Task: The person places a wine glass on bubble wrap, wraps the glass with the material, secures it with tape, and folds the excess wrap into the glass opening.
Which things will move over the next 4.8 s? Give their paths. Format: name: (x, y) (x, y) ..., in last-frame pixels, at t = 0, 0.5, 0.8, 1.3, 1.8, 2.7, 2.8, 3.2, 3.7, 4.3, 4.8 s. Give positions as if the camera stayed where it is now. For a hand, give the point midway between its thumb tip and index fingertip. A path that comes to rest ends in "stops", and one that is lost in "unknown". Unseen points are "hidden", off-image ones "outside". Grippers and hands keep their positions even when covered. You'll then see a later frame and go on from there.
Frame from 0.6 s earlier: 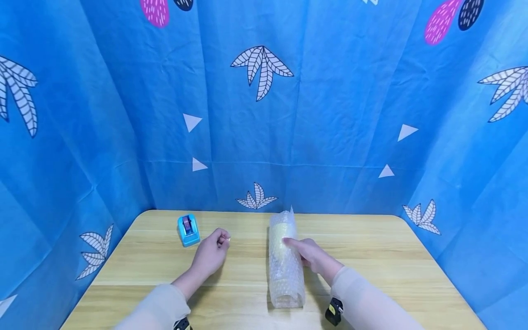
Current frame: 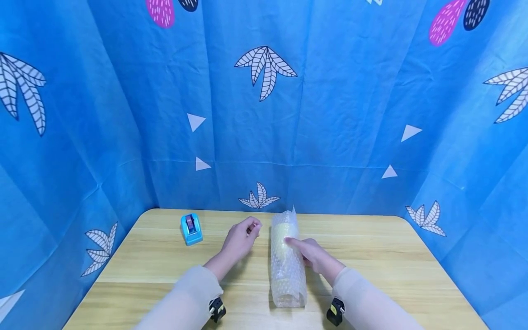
strip of clear tape: (257, 225) (278, 226) (284, 226) stops
left hand: (257, 228) (277, 230) (284, 229) (285, 233) (284, 232) (278, 234) stops
right hand: (284, 246) (284, 246) (284, 246) (283, 247) (283, 248) (286, 242) (288, 238) (286, 233) stops

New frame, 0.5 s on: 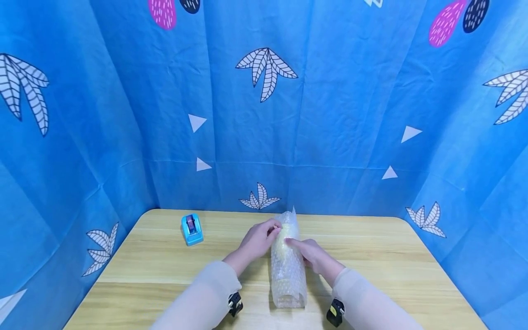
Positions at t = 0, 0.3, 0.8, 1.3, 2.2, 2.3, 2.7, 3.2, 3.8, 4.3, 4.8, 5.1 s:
right hand: (284, 247) (284, 246) (283, 247) (284, 248) (286, 243) (288, 238) (287, 234) stops

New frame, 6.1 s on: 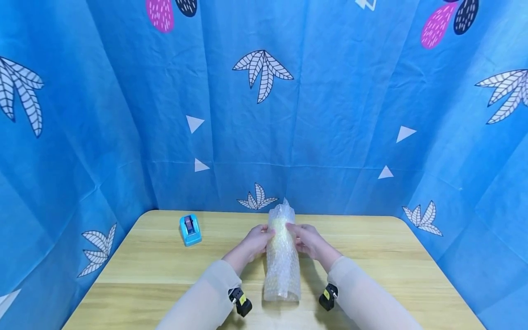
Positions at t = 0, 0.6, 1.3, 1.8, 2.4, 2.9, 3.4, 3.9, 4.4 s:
bubble-wrapped glass: (281, 253) (284, 243) (285, 237) stops
left hand: (269, 230) (271, 218) (271, 214) (273, 215) (274, 214) stops
right hand: (286, 228) (290, 216) (292, 212) (296, 215) (294, 217) (292, 219) (292, 210) stops

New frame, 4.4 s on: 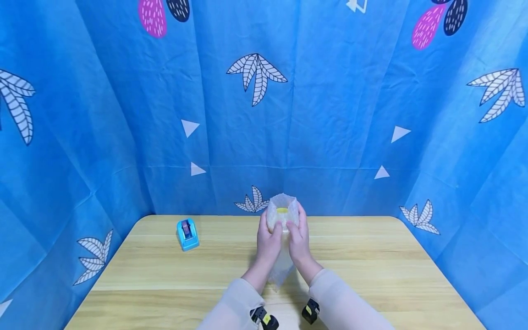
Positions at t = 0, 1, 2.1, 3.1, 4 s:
left hand: (272, 213) (273, 211) (275, 212) (281, 227) (283, 232)
right hand: (289, 212) (284, 211) (282, 220) stops

